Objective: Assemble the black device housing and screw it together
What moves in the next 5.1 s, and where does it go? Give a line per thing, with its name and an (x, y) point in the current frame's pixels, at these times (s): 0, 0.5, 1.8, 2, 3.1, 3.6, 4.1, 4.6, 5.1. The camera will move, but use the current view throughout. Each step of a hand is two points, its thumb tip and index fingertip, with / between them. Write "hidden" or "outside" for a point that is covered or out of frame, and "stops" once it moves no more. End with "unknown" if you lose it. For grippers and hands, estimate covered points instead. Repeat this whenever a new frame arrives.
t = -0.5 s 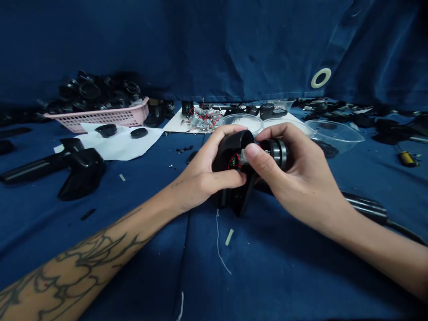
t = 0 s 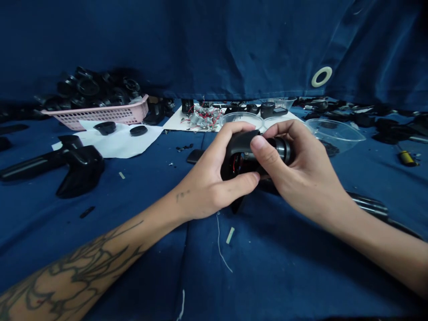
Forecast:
left hand: (263, 177)/(264, 132) (257, 180)/(262, 134) (257, 179)/(263, 134) (257, 180)/(263, 134) (253, 181)/(261, 136) stops
right hand: (251, 140)/(264, 138) (242, 160)/(254, 137) (240, 161)/(249, 139) (241, 161)/(249, 139) (240, 163)/(250, 142) stops

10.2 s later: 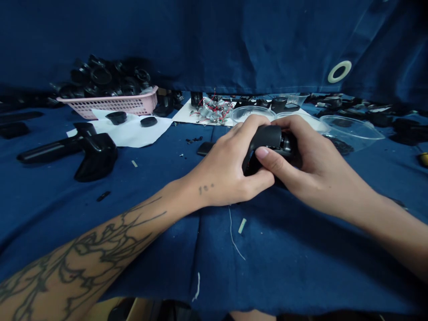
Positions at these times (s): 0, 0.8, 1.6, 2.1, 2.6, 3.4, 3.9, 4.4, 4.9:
black housing half with battery: (255, 149) (255, 149) (255, 149) (255, 149) (255, 149) (255, 149) (255, 149) (255, 149) (241, 157)
black housing half with motor: (286, 152) (286, 152) (287, 153) (287, 153) (287, 153) (287, 152) (287, 152) (287, 152) (256, 157)
left hand: (267, 169)/(278, 132) (268, 171)/(277, 135) (269, 172)/(279, 135) (269, 170)/(278, 137) (268, 172)/(279, 137) (268, 172)/(277, 138) (269, 172)/(277, 139) (270, 171)/(277, 136) (265, 169)/(269, 122)
right hand: (256, 154)/(262, 135) (256, 155)/(261, 137) (253, 158)/(261, 140) (254, 157)/(261, 139) (255, 157)/(262, 140) (254, 156)/(262, 140) (255, 154)/(262, 140) (256, 153)/(261, 138) (260, 150)/(257, 127)

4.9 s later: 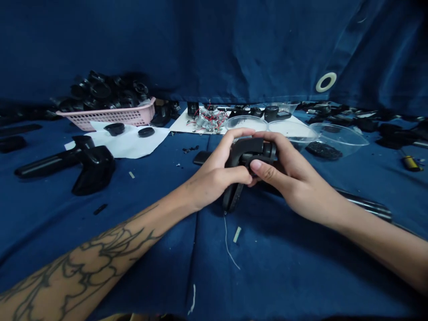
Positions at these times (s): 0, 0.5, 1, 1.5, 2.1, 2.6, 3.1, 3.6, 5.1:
black housing half with battery: (234, 168) (227, 162) (226, 167) (229, 168) (236, 174) (234, 184) (234, 184) (237, 184) (227, 167)
black housing half with motor: (249, 168) (250, 163) (249, 169) (248, 166) (249, 171) (244, 184) (244, 185) (246, 184) (235, 163)
left hand: (256, 179)/(259, 135) (232, 161)/(240, 132) (217, 162)/(236, 143) (226, 155)/(245, 133) (250, 179)/(261, 128) (267, 156)/(258, 129) (267, 162)/(258, 145) (269, 172)/(251, 149) (242, 125)/(229, 121)
right hand: (252, 162)/(248, 139) (260, 152)/(254, 133) (259, 155)/(250, 138) (254, 158)/(255, 138) (246, 170)/(249, 127) (248, 179)/(250, 126) (244, 181)/(255, 128) (241, 175)/(244, 142) (244, 167)/(233, 184)

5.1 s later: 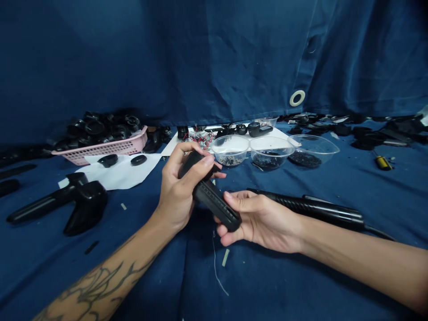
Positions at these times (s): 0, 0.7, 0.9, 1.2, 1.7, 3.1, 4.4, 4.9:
black housing half with battery: (207, 196) (217, 185) (215, 191) (214, 198) (216, 200) (218, 191) stops
black housing half with motor: (214, 192) (224, 181) (222, 187) (221, 192) (222, 196) (220, 199) (221, 202) (223, 202)
left hand: (215, 159)/(205, 155) (218, 163)/(216, 165) (198, 160)/(210, 170) (197, 166)/(213, 174) (203, 167)/(218, 178) (208, 172)/(220, 182) (215, 172)/(226, 181) (214, 176)/(229, 171)
right hand: (223, 194)/(214, 211) (226, 195)/(229, 183) (223, 202)/(225, 187) (220, 209)/(225, 198) (221, 210)/(230, 214) (220, 201)/(237, 214) (220, 198)/(233, 218) (219, 191)/(230, 215)

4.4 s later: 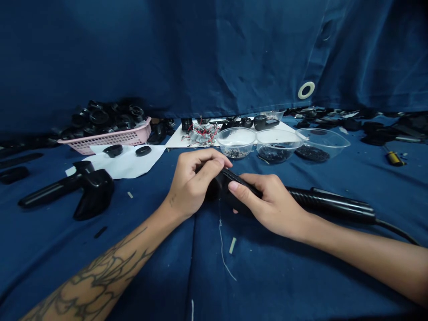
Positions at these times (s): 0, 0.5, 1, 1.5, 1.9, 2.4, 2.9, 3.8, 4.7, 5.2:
black housing half with battery: (226, 176) (226, 178) (228, 190) (226, 190) (224, 192) (217, 202) (215, 205) (214, 210) stops
black housing half with motor: (229, 190) (231, 190) (237, 181) (234, 183) (232, 187) (229, 196) (229, 199) (228, 203) stops
left hand: (224, 159)/(234, 169) (223, 164)/(237, 160) (243, 170)/(228, 126) (245, 163)/(230, 147) (243, 158)/(230, 147) (235, 175)/(226, 155) (237, 176)/(231, 157) (240, 177)/(235, 160) (241, 177)/(237, 161) (241, 176)/(239, 161)
right hand: (228, 186)/(239, 207) (228, 179)/(237, 204) (237, 168)/(230, 200) (238, 168)/(222, 201) (234, 172)/(226, 217) (229, 178)/(213, 215) (230, 180)/(214, 228) (230, 184)/(226, 249) (235, 180)/(227, 255) (235, 183)/(225, 256)

